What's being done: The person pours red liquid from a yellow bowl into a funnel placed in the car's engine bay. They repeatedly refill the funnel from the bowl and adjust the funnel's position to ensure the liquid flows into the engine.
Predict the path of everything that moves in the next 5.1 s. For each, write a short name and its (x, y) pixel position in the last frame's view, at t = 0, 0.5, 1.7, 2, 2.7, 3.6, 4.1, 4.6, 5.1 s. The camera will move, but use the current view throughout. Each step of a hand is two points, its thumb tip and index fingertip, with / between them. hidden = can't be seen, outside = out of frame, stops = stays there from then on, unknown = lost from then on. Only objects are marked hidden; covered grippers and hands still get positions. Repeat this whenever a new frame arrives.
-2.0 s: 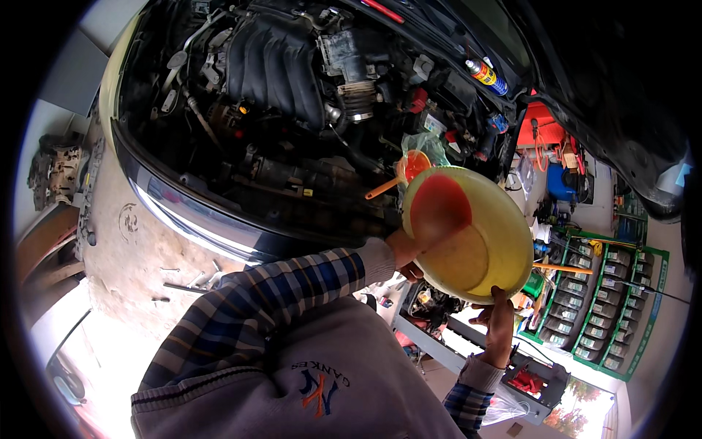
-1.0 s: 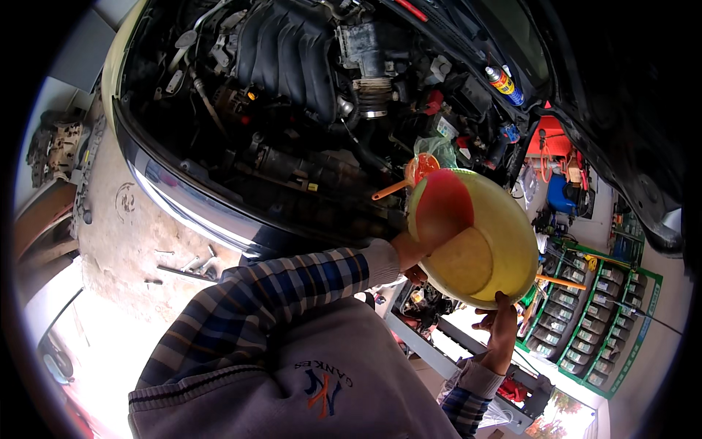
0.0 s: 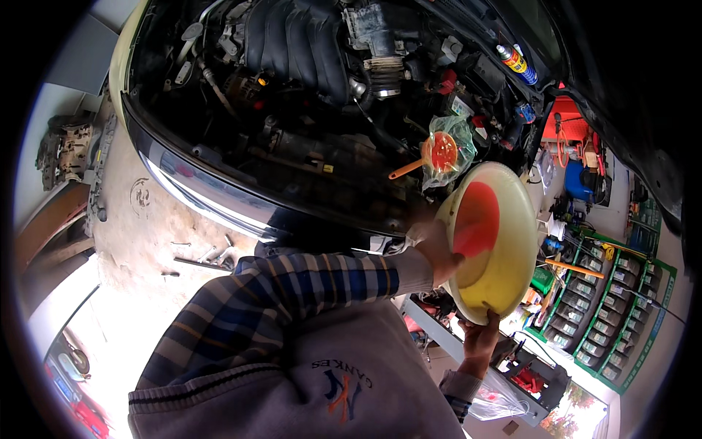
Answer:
yellow plastic bowl: (488, 243) (484, 292) (424, 350) (422, 351) (432, 336) (445, 320) (434, 312) (428, 296) (428, 278)
left hand: (455, 257)/(442, 221) (447, 301)/(447, 256) outside outside (216, 292)/(214, 282) (217, 130)/(200, 120) (218, 127)/(207, 119) (224, 136)/(215, 130) (225, 140)/(219, 134)
right hand: (493, 310)/(482, 302) (453, 347)/(453, 332) (395, 372)/(396, 367) (394, 368)/(393, 363) (403, 365)/(403, 360) (413, 362)/(411, 354) (400, 357)/(400, 350) (392, 347)/(393, 337) (402, 335)/(397, 321)

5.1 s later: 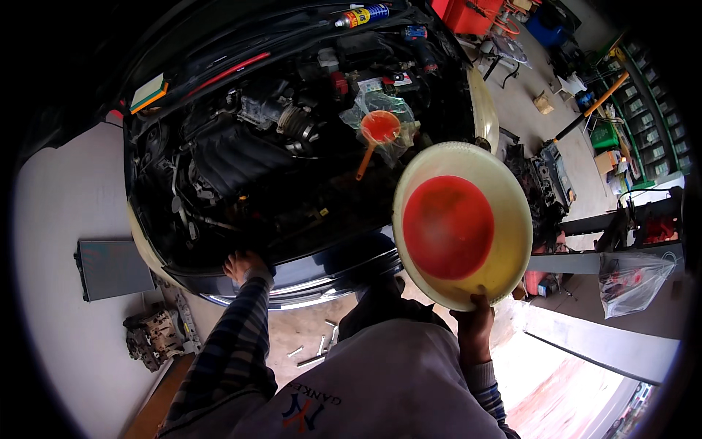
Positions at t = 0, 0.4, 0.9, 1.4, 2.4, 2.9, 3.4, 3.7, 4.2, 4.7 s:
right hand: (480, 293)/(470, 284) (470, 295)/(467, 286) (464, 300)/(468, 292) (479, 290)/(471, 284) (476, 290)/(473, 282) (463, 296)/(472, 288) (461, 298)/(472, 288) (468, 295)/(471, 285) (463, 298)/(472, 287) (468, 292)/(470, 286)

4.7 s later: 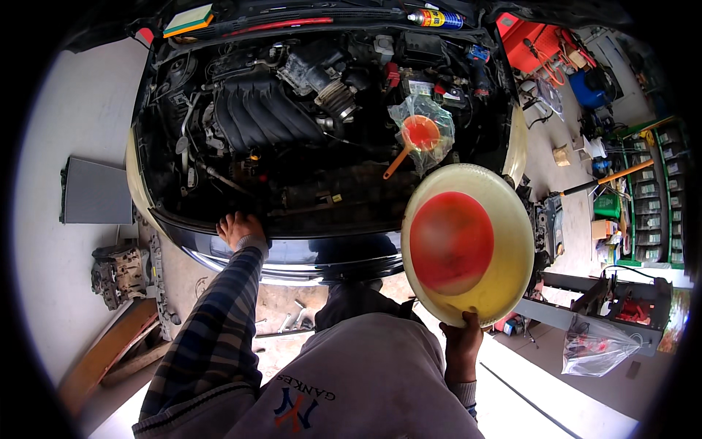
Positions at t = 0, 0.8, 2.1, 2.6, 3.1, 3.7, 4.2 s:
yellow plastic bowl: (467, 246) (467, 246) (476, 242) (504, 223) (513, 197) (511, 190) (511, 179)
right hand: (457, 317)/(460, 311) (468, 313)/(458, 309) (479, 312)/(477, 303) (524, 294)/(517, 285) (535, 265)/(532, 257) (540, 252)/(534, 242) (540, 238)/(538, 228)

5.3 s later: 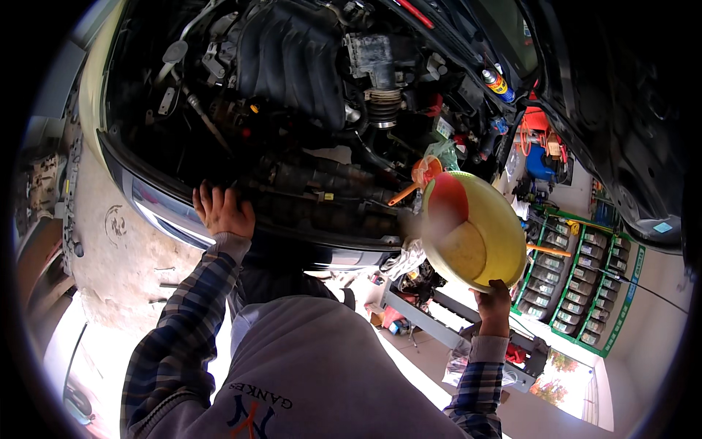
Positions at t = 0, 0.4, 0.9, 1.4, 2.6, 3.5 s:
yellow plastic bowl: (474, 232) (474, 230) (475, 230) (472, 242) (414, 281) (409, 278)
left hand: (241, 200)/(234, 187) (241, 201)/(234, 189) (241, 201)/(234, 186) (240, 197)/(232, 185) (225, 180)/(216, 174) (220, 176)/(210, 170)
right hand: (494, 281)/(489, 270) (495, 281)/(492, 269) (496, 280)/(493, 270) (482, 302)/(478, 292) (406, 338)/(408, 327) (383, 338)/(392, 334)

